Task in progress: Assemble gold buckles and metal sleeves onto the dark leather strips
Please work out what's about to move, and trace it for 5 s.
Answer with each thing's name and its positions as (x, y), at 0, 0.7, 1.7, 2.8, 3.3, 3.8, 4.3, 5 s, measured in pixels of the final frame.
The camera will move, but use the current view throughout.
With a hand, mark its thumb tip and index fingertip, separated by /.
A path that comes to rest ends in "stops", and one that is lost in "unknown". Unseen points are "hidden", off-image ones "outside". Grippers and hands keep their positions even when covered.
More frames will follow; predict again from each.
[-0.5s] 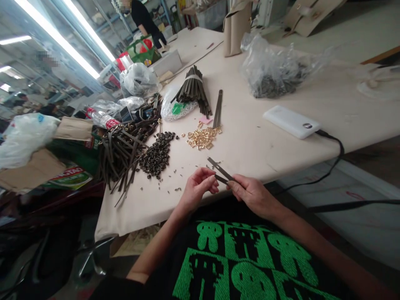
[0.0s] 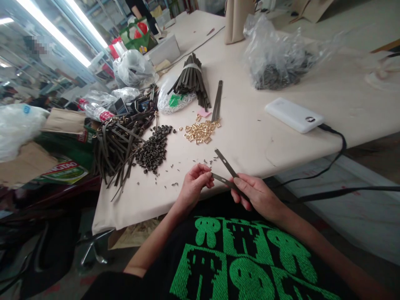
dark leather strip: (226, 182) (219, 177) (225, 157) hidden hidden (203, 174) (221, 158) (220, 160)
dark leather strip: (227, 165) (219, 167) (226, 148) hidden hidden (207, 165) (228, 153) (226, 155)
left hand: (213, 173)/(209, 172) (213, 170)/(211, 169) (182, 132)/(183, 131) (211, 177)/(218, 170) unknown
right hand: (230, 178)/(231, 191) (222, 176)/(222, 186) (227, 158)/(224, 163) unknown

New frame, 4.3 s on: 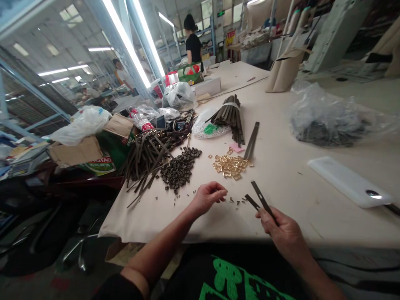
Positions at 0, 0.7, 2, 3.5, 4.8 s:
dark leather strip: (253, 203) (251, 205) (250, 206) (258, 213) (270, 211)
dark leather strip: (262, 201) (260, 202) (257, 201) (265, 210) (275, 209)
gold buckle: hidden hidden (249, 217) (255, 222) (264, 217)
left hand: (228, 191)/(225, 194) (216, 176)/(216, 177) (253, 225)/(244, 201) (254, 223)/(246, 220) (268, 222)/(256, 219)
right hand: (259, 209)/(255, 218) (260, 212)/(254, 218) (253, 213)/(253, 221) (263, 221)/(261, 231) (266, 218)/(263, 222)

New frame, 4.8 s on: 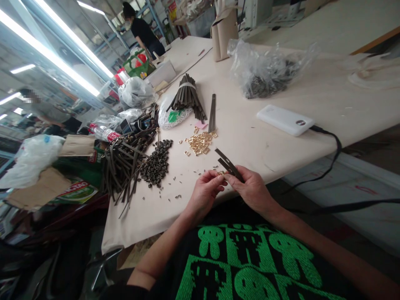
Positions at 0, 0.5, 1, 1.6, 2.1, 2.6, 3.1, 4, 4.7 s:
dark leather strip: (227, 167) (227, 172) (221, 175) (222, 173) (221, 175) (221, 178) (216, 180) (216, 183) (216, 192)
dark leather strip: (230, 164) (225, 168) (227, 172) (228, 167) (227, 169) (226, 171) (226, 174) (226, 174) (216, 179)
gold buckle: (223, 174) (222, 178) (213, 168) (225, 177) (225, 181) (227, 186) (223, 186) (220, 182) (215, 189)
left hand: (225, 176)/(220, 179) (222, 177)/(219, 179) (211, 169)/(209, 171) (223, 177)/(222, 179) (224, 179)/(216, 174) (227, 181)/(222, 183) (222, 182)/(219, 185) (208, 175)/(219, 180) (214, 191)/(212, 190)
right hand: (224, 174)/(225, 178) (224, 176)/(227, 183) (227, 182)/(229, 191) (226, 177)/(228, 187) (224, 180)/(224, 188) (224, 183)/(221, 192) (227, 187)/(227, 197) (222, 183)/(227, 194) (214, 190)/(223, 201)

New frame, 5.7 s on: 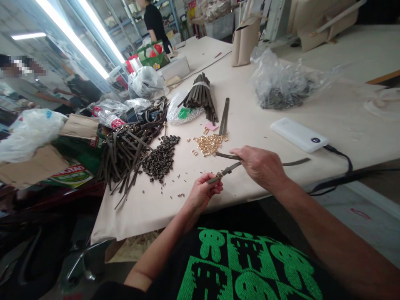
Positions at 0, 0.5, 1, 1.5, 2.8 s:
dark leather strip: (236, 166) (249, 160) (251, 158) (245, 150) (236, 150)
dark leather strip: (230, 157) (241, 177) (255, 172) (256, 165) (252, 171)
gold buckle: (219, 175) (229, 177) (234, 176) (236, 176) (236, 179)
small dark sleeve: (229, 170) (234, 168) stops
small dark sleeve: (225, 172) (232, 170) (236, 169) stops
left hand: (220, 180)/(216, 182) (231, 180)/(227, 182) (236, 181)/(232, 184) (239, 182)/(235, 183) (239, 184)/(239, 183)
right hand: (241, 155)/(231, 152) (229, 181)/(226, 182) (234, 178)/(233, 181) (235, 177)/(242, 185) (233, 179)/(227, 178)

